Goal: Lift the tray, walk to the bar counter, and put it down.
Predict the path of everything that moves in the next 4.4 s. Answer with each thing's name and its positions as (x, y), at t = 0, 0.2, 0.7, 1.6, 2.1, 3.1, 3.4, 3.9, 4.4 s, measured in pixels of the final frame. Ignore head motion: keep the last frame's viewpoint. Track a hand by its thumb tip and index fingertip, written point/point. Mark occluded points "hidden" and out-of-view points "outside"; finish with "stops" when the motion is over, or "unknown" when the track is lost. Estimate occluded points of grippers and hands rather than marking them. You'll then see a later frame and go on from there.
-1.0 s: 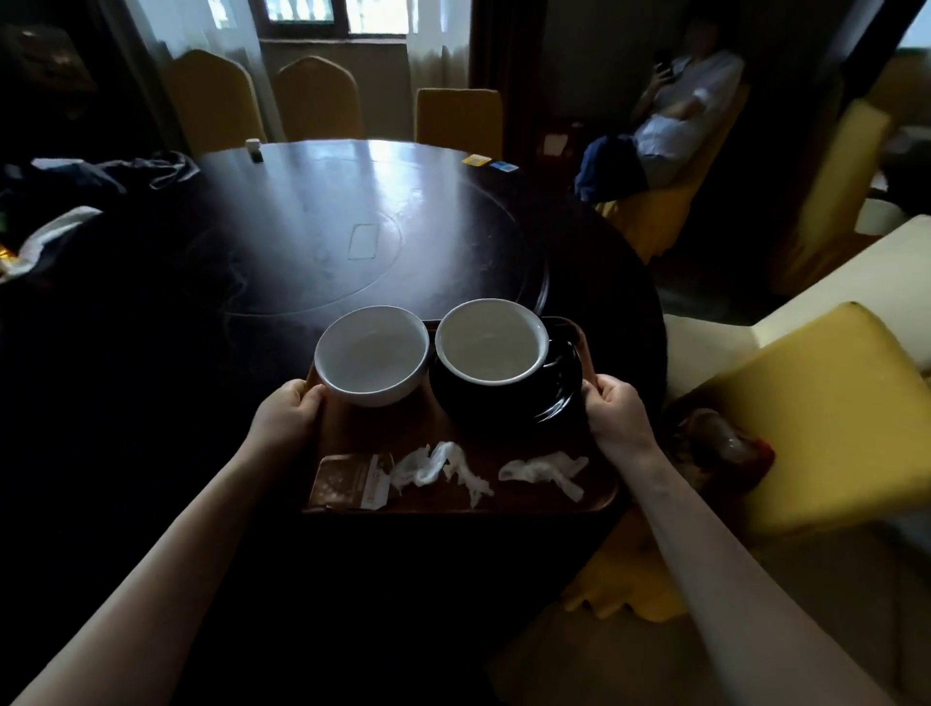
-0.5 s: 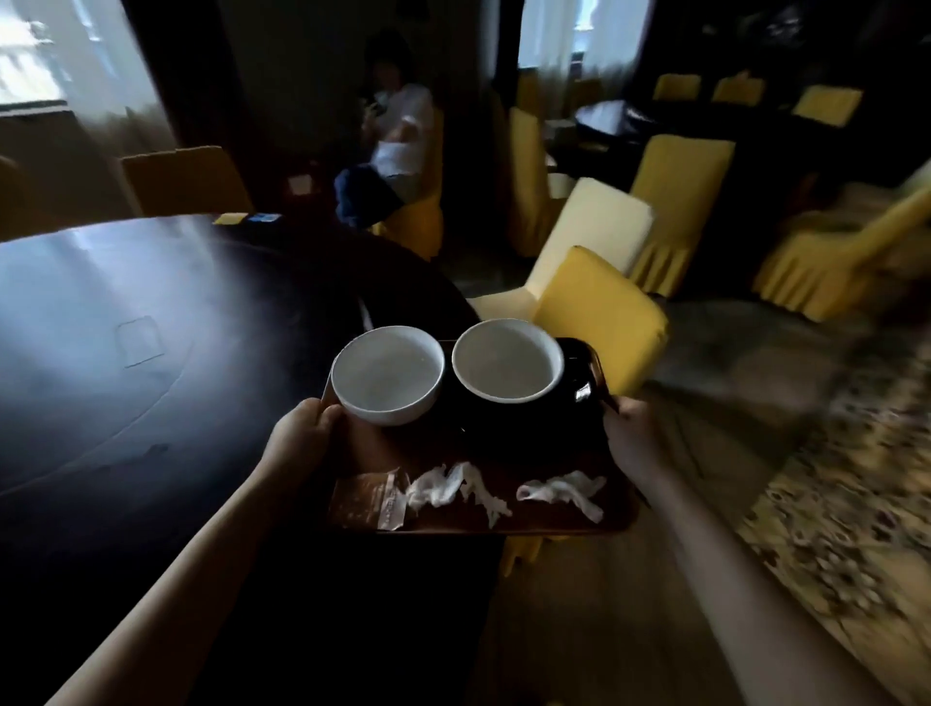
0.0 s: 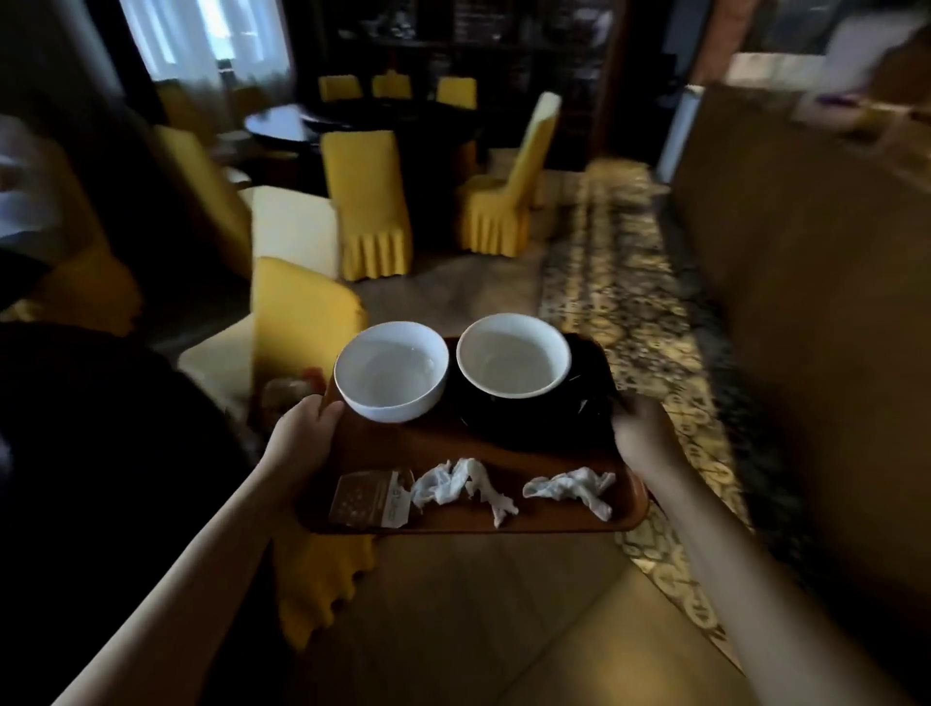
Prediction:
orange-brown serving tray with dishes and napkins: (471, 438) (627, 433) outside outside outside outside outside outside outside
left hand: (337, 399)/(333, 419) (499, 374)/(490, 389) (808, 383)/(795, 394) outside outside outside outside outside outside
right hand: (600, 394)/(614, 424) (779, 413)/(767, 440) outside outside outside outside outside outside outside

